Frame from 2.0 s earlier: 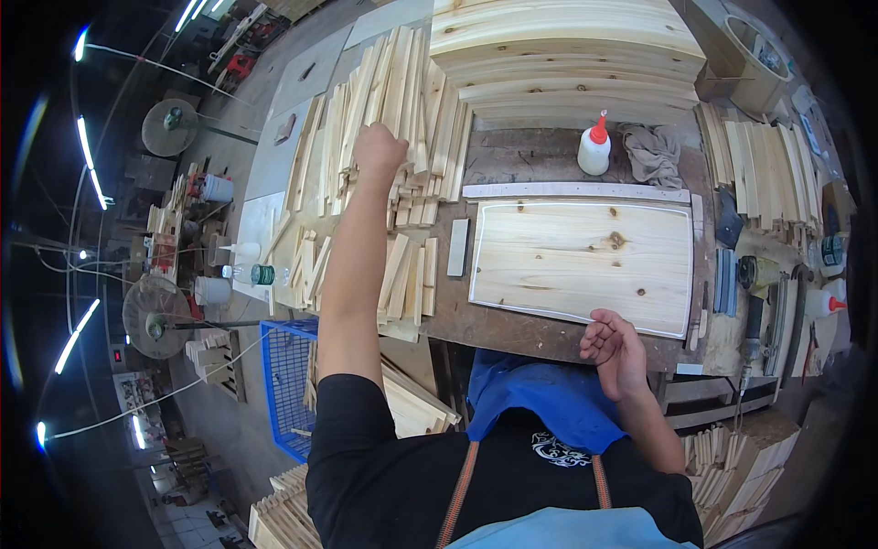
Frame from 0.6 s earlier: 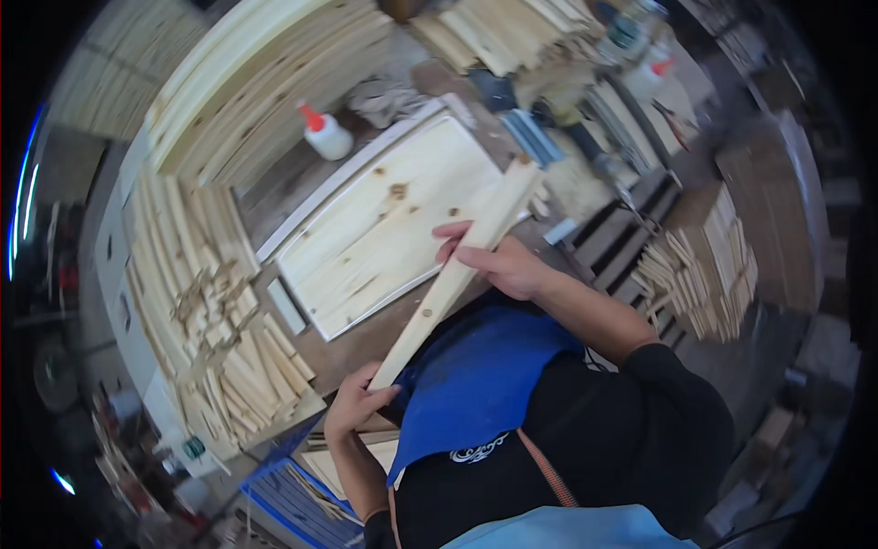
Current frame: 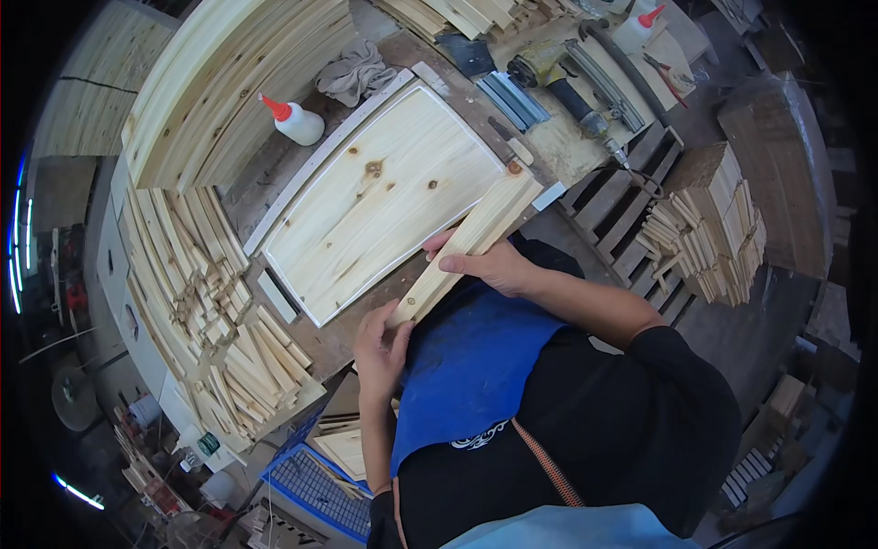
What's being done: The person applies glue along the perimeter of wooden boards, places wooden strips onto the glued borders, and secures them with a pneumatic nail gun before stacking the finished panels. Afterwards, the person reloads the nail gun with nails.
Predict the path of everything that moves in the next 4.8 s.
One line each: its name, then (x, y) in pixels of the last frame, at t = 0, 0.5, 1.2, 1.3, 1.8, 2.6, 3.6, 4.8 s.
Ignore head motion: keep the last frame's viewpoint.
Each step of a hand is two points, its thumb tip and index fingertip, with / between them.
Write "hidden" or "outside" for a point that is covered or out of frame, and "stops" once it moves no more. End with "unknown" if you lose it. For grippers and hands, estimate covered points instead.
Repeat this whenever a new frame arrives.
long pine strip with knots: (458, 251) (447, 251) (423, 284) (417, 286) (419, 276) (301, 281) (371, 261) (328, 170)
long plain pine strip: (466, 257) (472, 267) (479, 273) (479, 274) (481, 273) (486, 267) (510, 205) (522, 232)
left hand: (406, 325)/(396, 303) (398, 331)/(397, 322) (376, 355)/(366, 335) (372, 355)/(358, 335) (379, 339)/(362, 317) (316, 342)/(296, 334) (346, 331)/(335, 317) (312, 188)/(311, 174)
right hand: (441, 261)/(428, 245) (452, 260)/(447, 247) (441, 279)/(431, 262) (438, 282)/(427, 262) (440, 274)/(431, 264) (433, 268)/(426, 261) (438, 209)/(431, 201) (506, 178)/(494, 167)

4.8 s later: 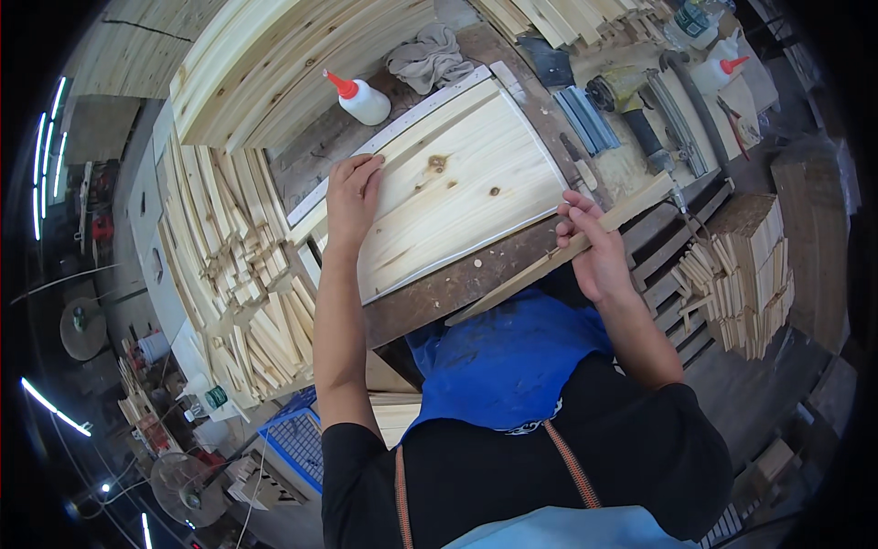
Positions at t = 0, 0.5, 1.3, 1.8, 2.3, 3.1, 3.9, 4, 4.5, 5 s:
long plain pine strip: (568, 250) (570, 254) (560, 234) (466, 275) (463, 280) stops
short pine strip: hidden hidden hidden hidden hidden (576, 13) (421, 271) (424, 273) (467, 258) (500, 217)
left hand: (377, 174)/(379, 159) (383, 160)/(386, 147) (523, 303)/(524, 274) (442, 318)/(445, 297) (443, 310)/(434, 297) (422, 300)/(417, 294) (388, 288)/(399, 268) (370, 285)/(384, 267) (409, 301)/(407, 283) (498, 318)/(491, 307)
right hand: (576, 210)/(566, 194) (570, 209)/(561, 194) (597, 198)/(578, 220) (532, 308)/(519, 300) (564, 202)/(565, 176) (582, 48)/(587, 22) (480, 310)/(461, 291) (480, 312)/(463, 292) (516, 241)/(522, 213) (491, 244)/(497, 216)

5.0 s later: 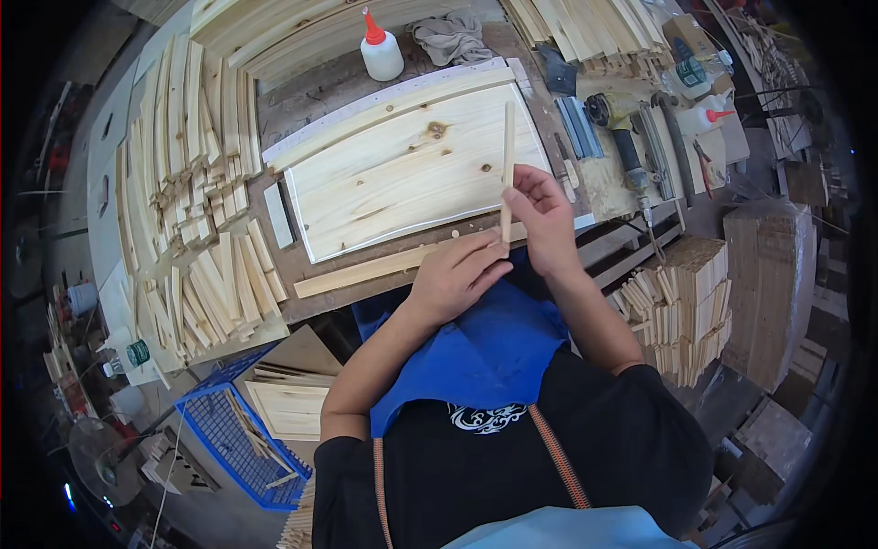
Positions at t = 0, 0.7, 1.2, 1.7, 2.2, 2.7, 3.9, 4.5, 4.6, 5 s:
short pine strip: (508, 173) (526, 128) (526, 128) (537, 127) stops
short pine strip: (228, 274) (228, 274) (228, 274) (228, 274) (232, 281) (367, 247) (299, 216) (297, 208) stops
left hand: (502, 264)/(500, 248) (446, 260)/(444, 248) (434, 261)/(429, 248) (366, 307)/(355, 301) (230, 314)/(213, 307) (328, 283)/(312, 267) (291, 217)/(282, 209) (397, 280)/(389, 268) (405, 278)/(397, 267) (414, 253)/(411, 239)
right hand: (508, 187)/(514, 165) (524, 140)/(528, 123) (512, 136)/(515, 121) (519, 156)/(519, 141) (454, 251)/(444, 229) (391, 274)/(385, 259) (411, 312)/(404, 290) (534, 243)/(536, 227) (546, 242)/(550, 224) (553, 216)/(558, 200)

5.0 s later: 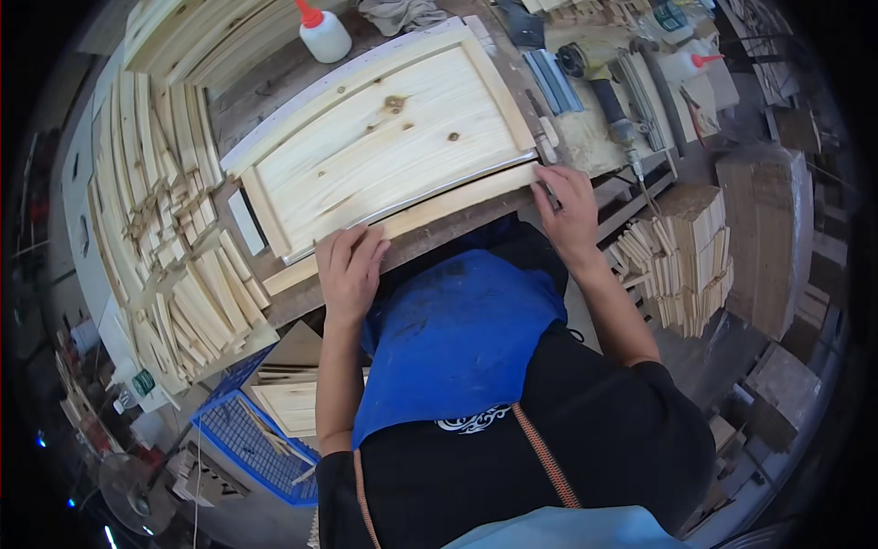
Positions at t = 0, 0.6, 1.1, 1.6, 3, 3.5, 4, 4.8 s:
long plain pine strip: (403, 222) (404, 206) (412, 212) (411, 203) (415, 194) (411, 205) stops
yellow-green pneumatic nail gun: (594, 71) (594, 71) (594, 71) (594, 71) (594, 71) (594, 71) (602, 68) (587, 37)
left hand: (387, 245)/(381, 231) (387, 224)/(383, 209) (389, 243)/(379, 226) (422, 211)/(416, 191) (459, 177)/(461, 158) (453, 182)/(456, 161) (444, 188)/(443, 168) (434, 203)/(426, 188)
right hand: (539, 186)/(542, 168) (539, 164)/(537, 150) (541, 180)/(540, 164) (565, 162)/(566, 141) (526, 59)/(531, 33) (419, 41)/(404, 29) (584, 54)/(596, 32) (566, 47)/(575, 54)

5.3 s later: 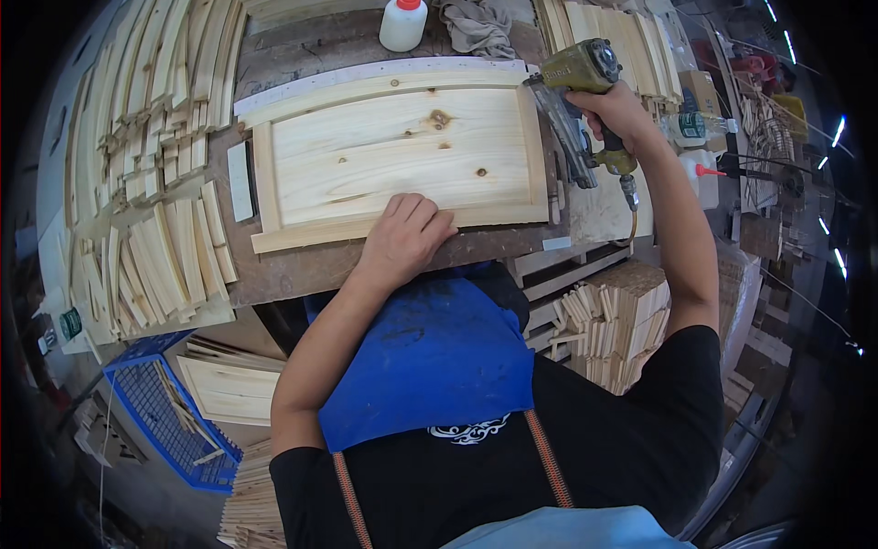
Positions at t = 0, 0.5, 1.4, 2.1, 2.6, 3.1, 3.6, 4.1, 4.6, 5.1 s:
yellow-green pneumatic nail gun: (582, 82) (588, 89) (589, 114) (588, 151) (597, 204) (597, 210) (603, 215) (644, 173) (640, 239) (614, 254)
left hand: (451, 232)/(447, 218) (451, 236)/(448, 221) (454, 243)/(449, 231) (455, 243)/(451, 230) (461, 243)/(457, 229) (464, 245)/(461, 233) (466, 248)/(462, 235) (477, 237)/(477, 223) (591, 288)/(584, 272) (608, 269)/(596, 282)
right hand: (569, 97)/(584, 108) (574, 108)/(589, 117) (579, 143)/(587, 146) (583, 190)/(582, 181) (595, 243)/(593, 228) (594, 253)/(593, 237) (605, 254)/(605, 243) (650, 196)/(657, 193) (664, 241)/(650, 229) (648, 260)/(626, 247)

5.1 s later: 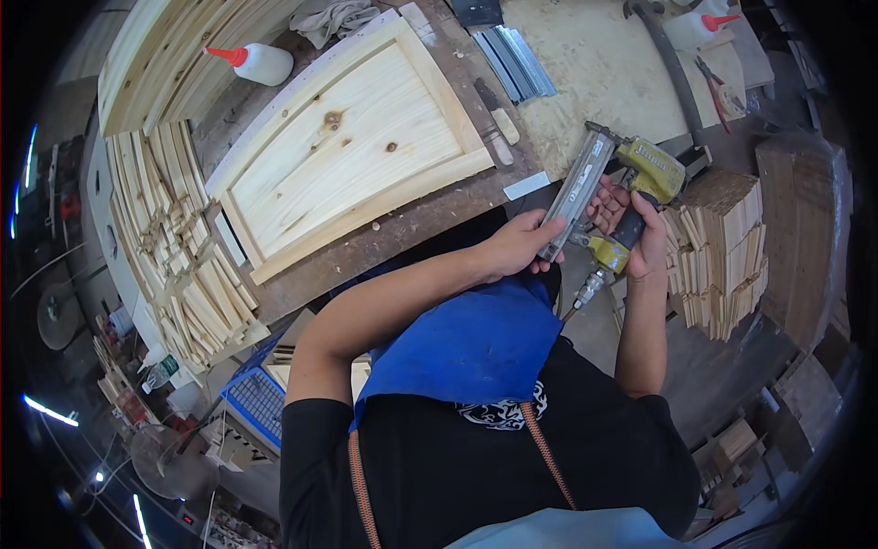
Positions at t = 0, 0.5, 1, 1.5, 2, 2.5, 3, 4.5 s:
yellow-green pneumatic nail gun: (637, 180) (642, 166) (641, 98) (647, 93) (642, 90) (646, 93) (645, 91) (642, 85)
strip of metal nails: hidden hidden (535, 62) (535, 62) (530, 57) (556, 64) (628, 97) (595, 89)
left hand: (563, 218)/(561, 237) (560, 267)/(557, 271) (582, 244)/(578, 249) (585, 239)/(578, 242) (580, 240)/(573, 245) (582, 241)/(575, 246) (583, 238)/(578, 240) (581, 241)/(578, 249)
right hand: (633, 189)/(603, 176) (641, 191)/(618, 163) (651, 115)/(664, 123) (554, 96)/(556, 79) (548, 90)/(552, 85) (585, 89)/(588, 90) (644, 126)/(652, 116) (658, 118)/(670, 110)

